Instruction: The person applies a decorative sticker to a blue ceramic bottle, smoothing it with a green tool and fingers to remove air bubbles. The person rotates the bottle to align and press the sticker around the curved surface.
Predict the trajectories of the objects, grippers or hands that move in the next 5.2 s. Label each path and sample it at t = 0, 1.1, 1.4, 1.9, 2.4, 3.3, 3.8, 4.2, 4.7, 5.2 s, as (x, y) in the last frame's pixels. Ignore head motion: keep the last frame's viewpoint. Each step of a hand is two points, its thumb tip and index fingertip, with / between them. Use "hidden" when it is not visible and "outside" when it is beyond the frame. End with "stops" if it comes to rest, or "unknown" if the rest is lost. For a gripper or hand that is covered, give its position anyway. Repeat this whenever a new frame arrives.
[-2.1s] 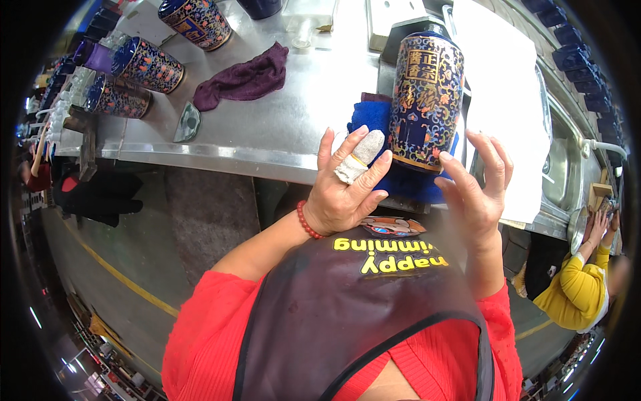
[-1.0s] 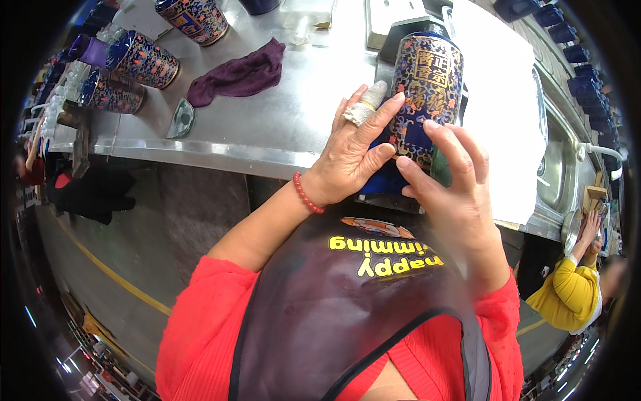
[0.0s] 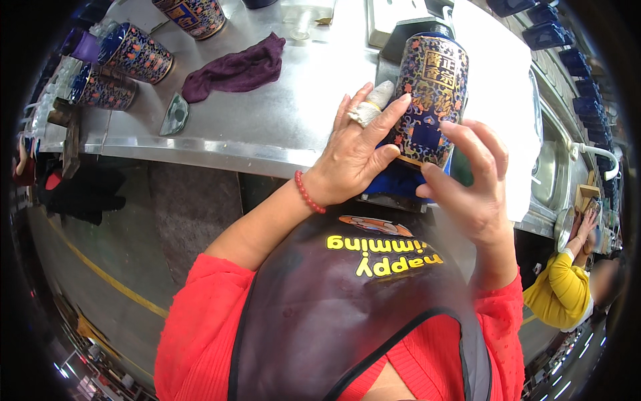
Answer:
green scraper tool: (461, 167) hidden hidden hidden hidden hidden (448, 162) (454, 165) (461, 169) (468, 172)
left hand: (401, 159)/(407, 104) (380, 166)/(408, 159) (375, 169)/(403, 165) (406, 166)/(427, 113) (392, 181)/(411, 145) (394, 177)/(421, 152) (403, 188)/(416, 127) (417, 189)/(418, 93) (444, 179)/(452, 86) (397, 161)/(426, 106)
right hand: (425, 185)/(432, 165) (424, 192)/(430, 171) (422, 191)/(427, 170) (428, 183)/(451, 157) (419, 172)/(439, 142) (416, 170)/(437, 142) (416, 174)/(429, 147) (408, 182)/(436, 121) (418, 175)/(446, 107) (455, 172)/(470, 146)

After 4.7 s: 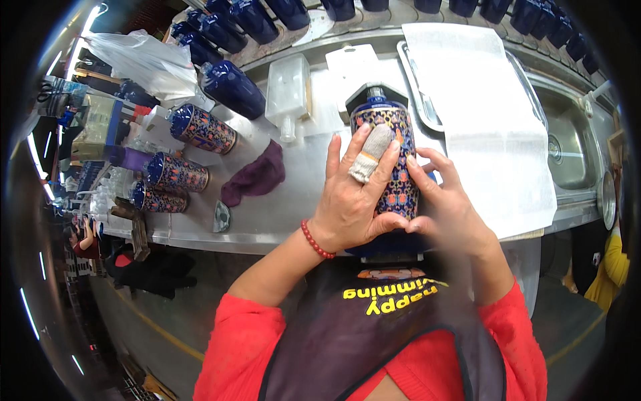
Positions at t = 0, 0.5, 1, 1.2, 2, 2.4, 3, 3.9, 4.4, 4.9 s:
green scraper tool: (449, 206) (458, 207) (439, 220) (436, 220) (416, 232) (405, 239) (404, 232) (416, 236) (448, 217) (455, 209)
left hand: (412, 230)/(397, 142) (386, 221)/(382, 171) (392, 217)/(369, 155) (391, 218)/(370, 155) (392, 224)/(370, 155) (394, 227)/(370, 160) (390, 217)/(388, 159) (398, 224)/(382, 156) (377, 222)/(398, 208) (378, 229)/(411, 231)
right hand: (401, 230)/(406, 160) (448, 211)/(449, 181) (437, 229)/(413, 213) (434, 233)/(409, 217) (434, 229)/(413, 214) (418, 248)/(416, 240) (420, 239)/(411, 233) (425, 239)/(423, 234) (439, 221)/(446, 209) (451, 209)/(454, 198)

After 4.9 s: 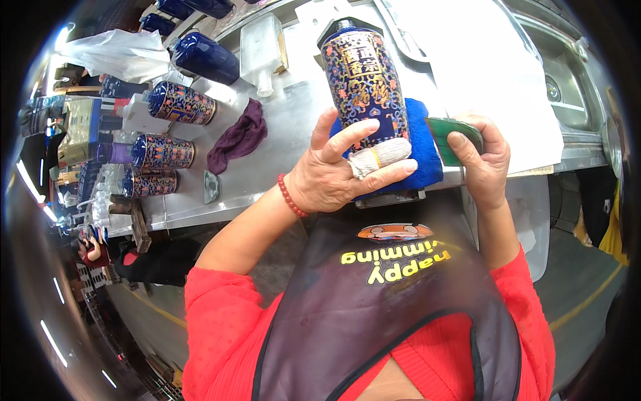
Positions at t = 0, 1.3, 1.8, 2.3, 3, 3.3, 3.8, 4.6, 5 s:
green scraper tool: (454, 138) (432, 145) (434, 145) (437, 144) (441, 146) (440, 147) (439, 147) (439, 146) (439, 140)
left hand: (370, 170)/(407, 166) (363, 179)/(387, 172) (352, 177)/(376, 167) (378, 174)/(410, 166) (369, 165)/(387, 156) (369, 169)/(383, 153) (363, 174)/(374, 155) (369, 189)/(375, 163) (393, 203)/(395, 159)
right hand: (449, 137)/(451, 127) (429, 138)/(424, 130) (432, 137)/(428, 131) (438, 134)/(433, 127) (440, 137)/(438, 131) stops

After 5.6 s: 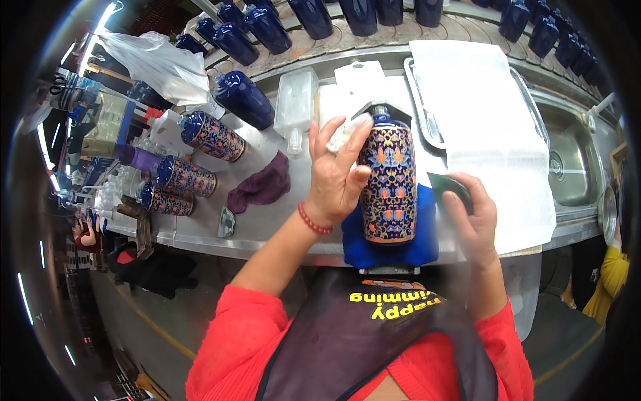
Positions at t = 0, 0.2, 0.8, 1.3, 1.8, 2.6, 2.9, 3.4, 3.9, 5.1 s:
left hand: (372, 172)/(371, 125) (378, 182)/(370, 133) (395, 205)/(378, 144) unknown
right hand: (445, 192)/(445, 178) (431, 173)/(414, 133) (425, 183)/(399, 146) (424, 180)/(399, 140) (426, 197)/(403, 154) (426, 225)/(401, 187) (427, 227)/(401, 191) (425, 228)/(403, 200) (424, 226)/(402, 191) (431, 227)/(417, 195)

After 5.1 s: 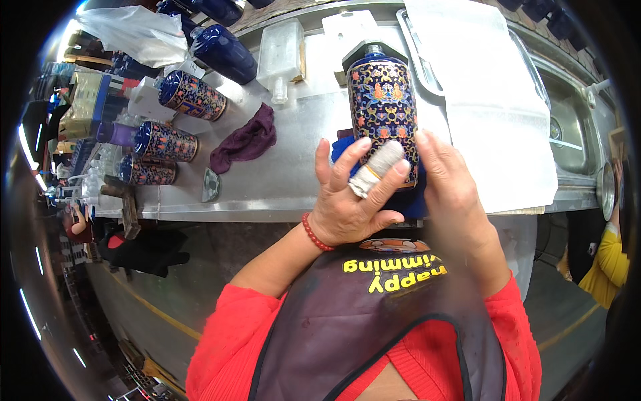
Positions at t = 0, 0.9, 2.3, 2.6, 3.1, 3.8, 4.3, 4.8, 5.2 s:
green scraper tool: hidden (398, 87) (434, 62) (448, 85) (433, 72) (401, 66) (388, 43) (412, 182) (425, 168)
left hand: (405, 217)/(405, 168) (391, 189)/(369, 132) (387, 136)/(389, 78) (395, 122)/(408, 77) (372, 72)/(378, 55) (351, 62)/(359, 56) (391, 200)/(353, 130) (393, 192)/(356, 123) (397, 195)/(354, 123)
right hand: (433, 177)/(417, 141) (414, 103)/(403, 87) (431, 63)/(429, 62) (445, 75)/(444, 72) (426, 64)/(423, 60) (397, 52)/(393, 47) (388, 42)/(386, 31) (431, 203)/(417, 190) (432, 166)/(419, 151)

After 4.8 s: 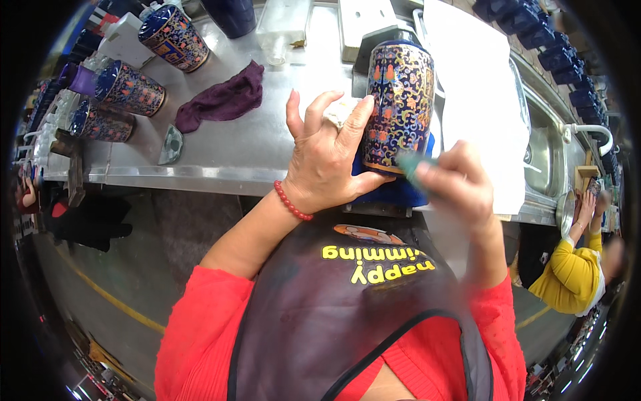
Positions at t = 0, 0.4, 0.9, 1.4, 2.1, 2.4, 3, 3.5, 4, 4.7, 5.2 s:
green scraper tool: (415, 170) (430, 160) (465, 127) (459, 135) (457, 137) (460, 138) (464, 132) (465, 119) (452, 89) hidden hidden
left hand: (384, 177)/(367, 99) (389, 181)/(364, 100) (400, 175)/(398, 104) (405, 196)/(404, 133) (420, 214)/(418, 145) (437, 208)/(426, 121) (439, 175)/(428, 93) (446, 134)/(429, 66) (417, 100)/(388, 41) (416, 125)/(389, 54) (419, 126)/(391, 50)
right hand: (428, 194)/(424, 178) (434, 159)/(430, 142) (460, 123)/(463, 116) (457, 131)/(459, 124) (449, 139)/(458, 130) (460, 137)/(462, 134) (464, 129)/(464, 126) (469, 116)/(465, 112) (448, 87)/(450, 83) (432, 105)/(415, 62) (434, 102)/(416, 58)

